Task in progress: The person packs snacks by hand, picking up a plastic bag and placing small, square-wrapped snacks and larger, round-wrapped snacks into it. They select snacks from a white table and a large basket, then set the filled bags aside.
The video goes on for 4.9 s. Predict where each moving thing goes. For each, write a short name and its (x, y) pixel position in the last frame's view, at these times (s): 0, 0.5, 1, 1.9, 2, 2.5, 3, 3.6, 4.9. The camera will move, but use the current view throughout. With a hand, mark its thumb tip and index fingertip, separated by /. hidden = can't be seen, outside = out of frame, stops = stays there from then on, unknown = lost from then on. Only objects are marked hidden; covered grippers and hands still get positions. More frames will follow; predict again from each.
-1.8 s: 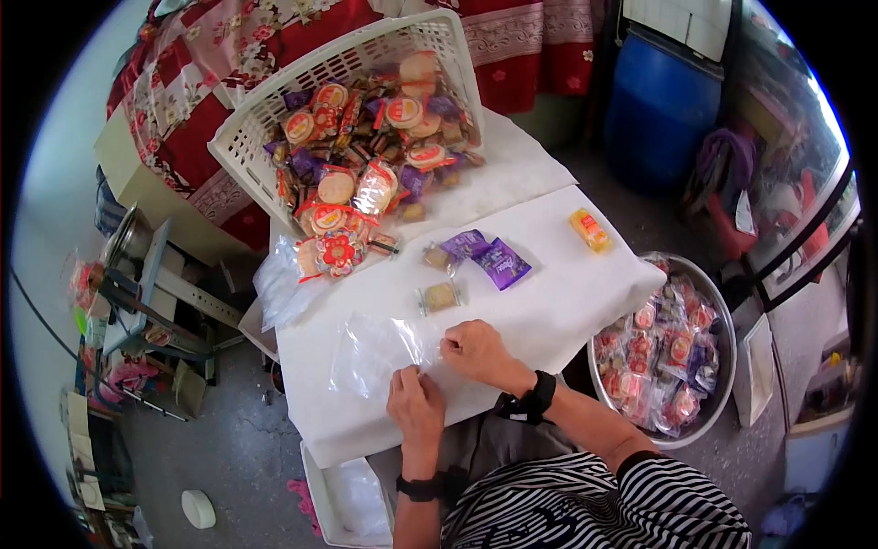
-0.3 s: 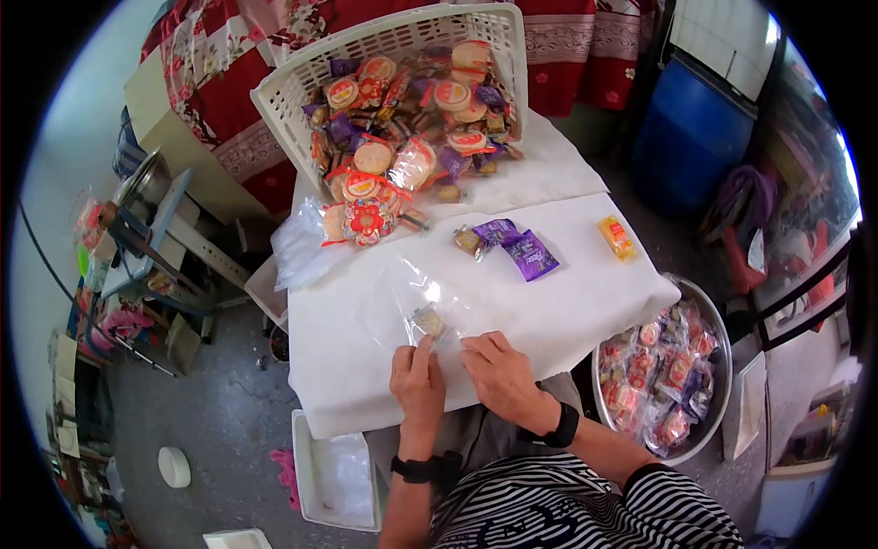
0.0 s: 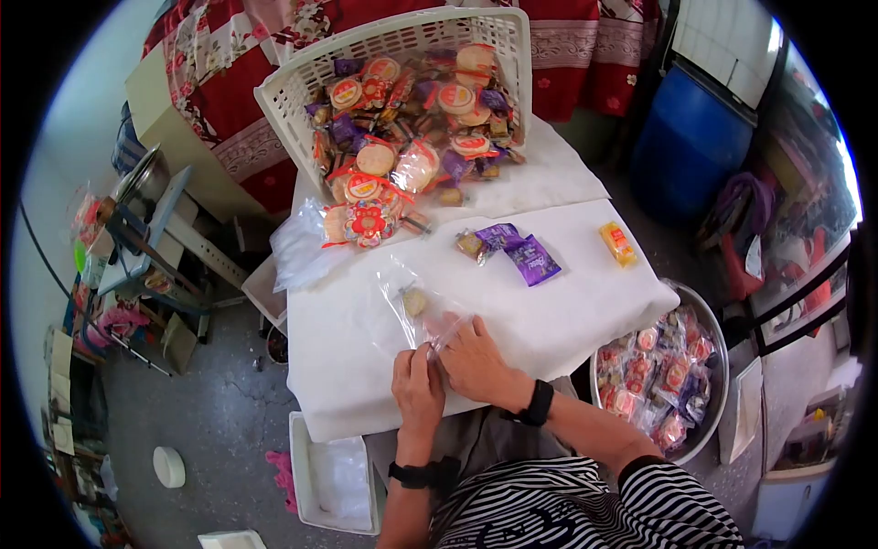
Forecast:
clear plastic bag: (416, 307) (416, 309) (415, 310) (416, 309) (413, 311) (404, 314) (397, 313) (382, 320) (386, 319)
small square wrapped snack: (414, 302) (363, 288) stops
small square wrapped snack: (471, 244) (471, 244) (467, 234) (464, 361) (455, 360) (425, 366) (391, 330) (356, 328) (347, 308)
left hand: (430, 358)/(427, 341) (422, 366)/(413, 354) (420, 365)/(416, 360) (419, 362)/(415, 351) (417, 361)/(414, 350) (405, 361)/(403, 348) (407, 365)/(407, 352) (402, 369)/(398, 357) (397, 368)/(399, 360)
right hand: (448, 359)/(436, 335) (470, 284)/(466, 270) (468, 240)/(472, 235) (477, 359)/(472, 356) (468, 359)/(468, 357) (436, 357)/(444, 367) (436, 355)/(421, 339) (399, 356)/(374, 333) (413, 225)/(415, 215)

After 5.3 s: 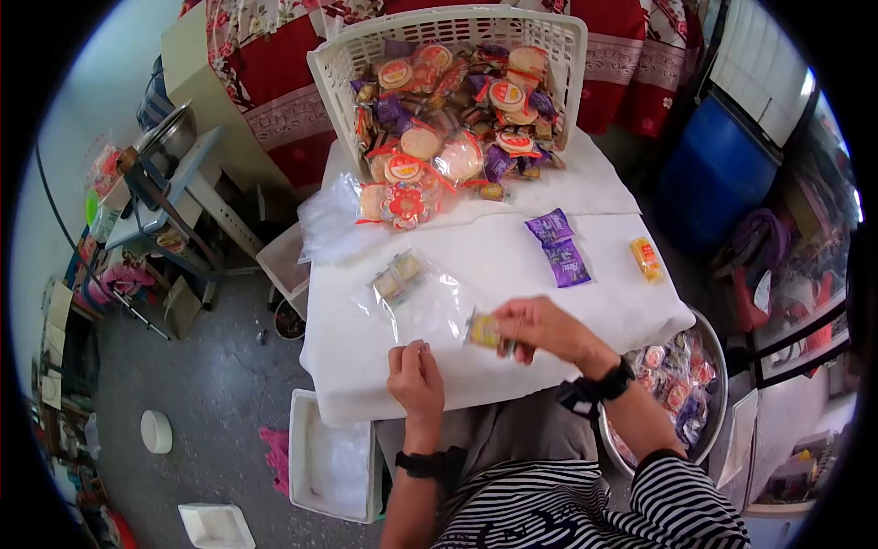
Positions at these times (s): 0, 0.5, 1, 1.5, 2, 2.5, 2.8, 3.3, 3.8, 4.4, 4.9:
clear plastic bag: (416, 296) (416, 300) (414, 301) (408, 300) (419, 301) (417, 300) (414, 298) (405, 300) (391, 304) stops
small square wrapped snack: (486, 331) (445, 323) (432, 305) (425, 289) (417, 294) stops
small square wrapped snack: (491, 192) (491, 192) (491, 192) (491, 192) (489, 186) (494, 255) (474, 362) (432, 333) (397, 310) (388, 311) (388, 318)
right hand: (497, 319)/(490, 329) (459, 321)/(460, 324) (451, 362)/(441, 334) (439, 360)/(431, 338) (483, 201)/(484, 191) (487, 255)/(497, 265) (476, 351)/(470, 360) (441, 325)/(437, 325) (425, 325)/(407, 310) (408, 316)/(396, 286) (399, 331)/(404, 310)

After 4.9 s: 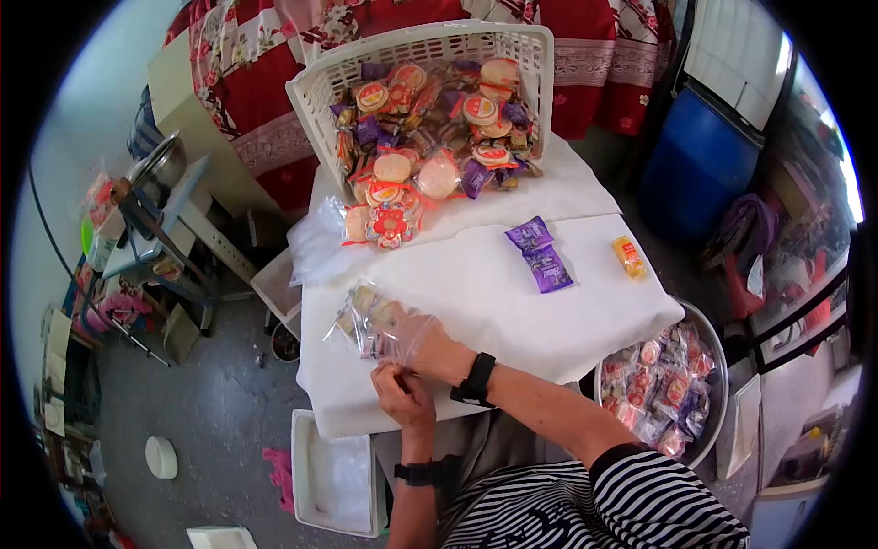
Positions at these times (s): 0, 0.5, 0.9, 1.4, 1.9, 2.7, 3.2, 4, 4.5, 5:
clear plastic bag: (379, 324) (386, 326) (385, 324) (383, 327) (380, 328) (375, 339) (395, 324) (404, 314) stops
small square wrapped snack: (376, 334) (393, 336) (393, 346) (383, 351) (378, 340) (368, 355) (393, 327) stops
small square wrapped snack: hidden hidden hidden hidden hidden hidden hidden (531, 168) (523, 294) (446, 346)
left hand: (402, 368)/(399, 364) (407, 369)/(402, 365) (411, 364)/(409, 366) (414, 368)/(410, 370) (415, 368)/(412, 377) (419, 372)/(410, 376) (427, 362)/(378, 333) (432, 362)/(399, 325) (430, 362)/(416, 346) (432, 357)/(431, 348)
right hand: (388, 346)/(392, 325) (397, 341)/(394, 319) (405, 324)/(406, 325) (404, 339)/(409, 343) (404, 354)/(403, 350) (402, 354)/(383, 333) (427, 359)/(414, 346) (534, 190)/(532, 181) (530, 287)/(528, 275) (454, 339)/(448, 332)

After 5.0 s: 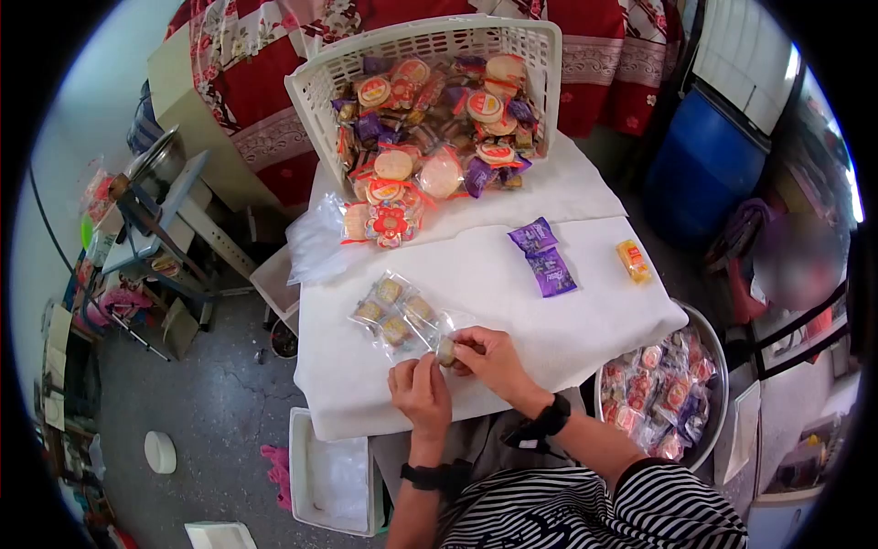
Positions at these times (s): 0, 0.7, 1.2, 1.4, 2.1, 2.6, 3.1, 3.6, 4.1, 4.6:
small square wrapped snack: (446, 350) (431, 322) stops
small square wrapped snack: hidden hidden (512, 182) (512, 182) (501, 186) (510, 216) (475, 355) (451, 347) (410, 351) (408, 353)
left hand: (431, 361)/(430, 353) (432, 364)/(434, 353) (435, 367)/(437, 356) (439, 369)/(437, 355) (438, 368)/(438, 356) (438, 366)/(438, 359) (432, 358)/(430, 355) (419, 358)/(417, 347) (423, 377)/(415, 364) (430, 376)/(427, 371)
right hand: (454, 344)/(448, 336) (457, 365)/(448, 354) (524, 206)/(524, 204) (521, 201)/(519, 194) (508, 191)/(505, 181) (517, 216)/(522, 214) (483, 349)/(481, 347) (469, 361)/(462, 348) (435, 375)/(424, 363) (451, 321)/(469, 309)

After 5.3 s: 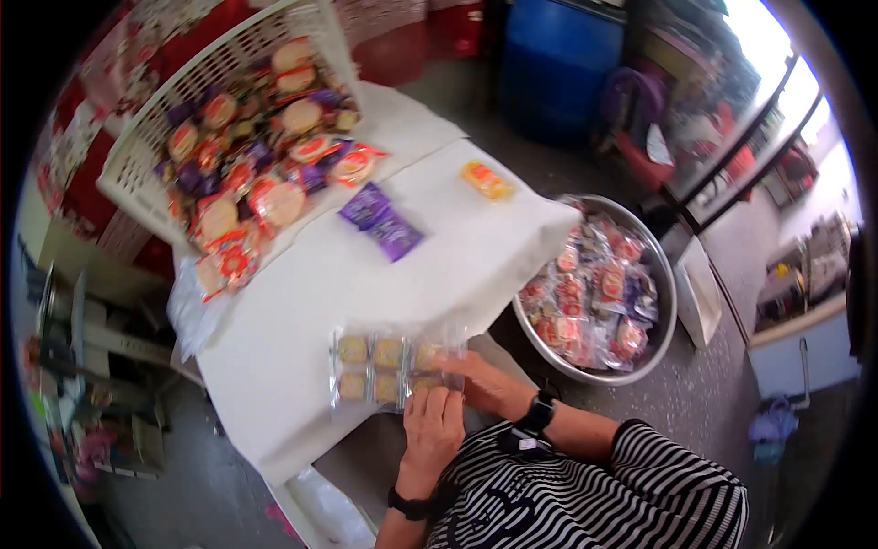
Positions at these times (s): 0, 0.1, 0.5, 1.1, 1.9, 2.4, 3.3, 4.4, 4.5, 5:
clear plastic bag: (394, 368) (411, 377) (513, 366) (603, 328) hidden hidden hidden hidden hidden hidden
small square wrapped snack: (354, 349) (372, 377) (480, 355) hidden hidden hidden hidden hidden hidden hidden
small square wrapped snack: (353, 386) (388, 410) (487, 386) hidden hidden hidden hidden hidden hidden hidden
small square wrapped snack: (388, 353) (407, 365) (498, 356) hidden hidden hidden hidden hidden hidden hidden
small square wrapped snack: (387, 388) (414, 399) (511, 382) hidden hidden hidden hidden hidden hidden hidden
small square wrapped snack: (429, 357) (438, 365) (526, 354) hidden hidden hidden hidden hidden hidden hidden
small square wrapped snack: (425, 384) (455, 384) (532, 380) hidden hidden hidden hidden hidden hidden hidden
clear plastic bag: hidden hidden hidden hidden hidden (330, 485) (325, 494) (316, 342) (312, 339) (305, 336)
left hand: (456, 397)/(455, 393) (479, 407)/(474, 399) (445, 388)/(425, 366) (376, 401)/(371, 388) (314, 506)/(314, 507) (323, 477)/(324, 489) (325, 492)/(328, 497) (288, 337)/(295, 339) (311, 348)/(307, 345) (344, 364)/(342, 365)
right hand: (439, 355)/(419, 352) (451, 354)/(428, 343) (555, 340)/(525, 327) (593, 328)/(589, 330) (397, 302)/(407, 304) (382, 307)/(392, 310) (387, 311)/(397, 313) (356, 353)/(354, 349) (360, 334)/(361, 342) (352, 305)/(359, 305)

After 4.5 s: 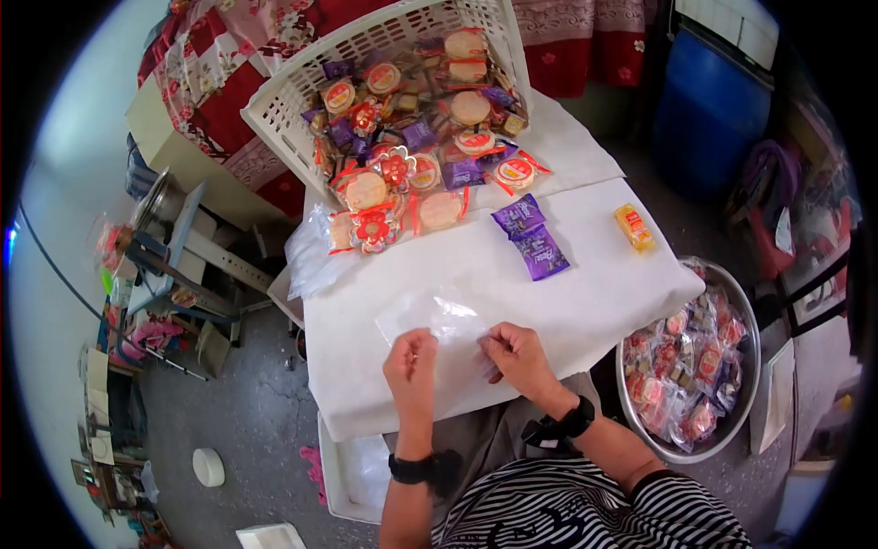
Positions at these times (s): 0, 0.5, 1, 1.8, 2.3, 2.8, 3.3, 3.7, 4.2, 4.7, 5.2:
clear plastic bag: (436, 327) (430, 322) (432, 323) (425, 321) (410, 323) (407, 314) (407, 313) (409, 315) (404, 313) (413, 314) (416, 313)
round cracker in red-edged wrapper: (440, 210) (440, 210) (440, 210) (440, 210) (440, 210) (440, 210) (429, 215) (449, 225) (486, 324) (494, 364) (489, 348)
left hand: (434, 336)/(429, 331) (457, 359)/(455, 360) (476, 351)/(470, 353) (427, 354)/(427, 350) (447, 353)/(442, 346) (425, 355)/(427, 343) (429, 357)/(428, 341) (427, 356)/(428, 341) (426, 352)/(425, 340) (439, 358)/(436, 340) (447, 360)/(446, 342)
right hand: (483, 338)/(481, 344) (487, 310)/(490, 310) (481, 332)/(484, 342) (484, 342)/(485, 344) (465, 309)/(464, 312) (436, 273)/(453, 265) (444, 230)/(439, 211) (459, 220)/(457, 213) (492, 304)/(488, 307) (490, 348)/(496, 344) (486, 332)/(495, 332)

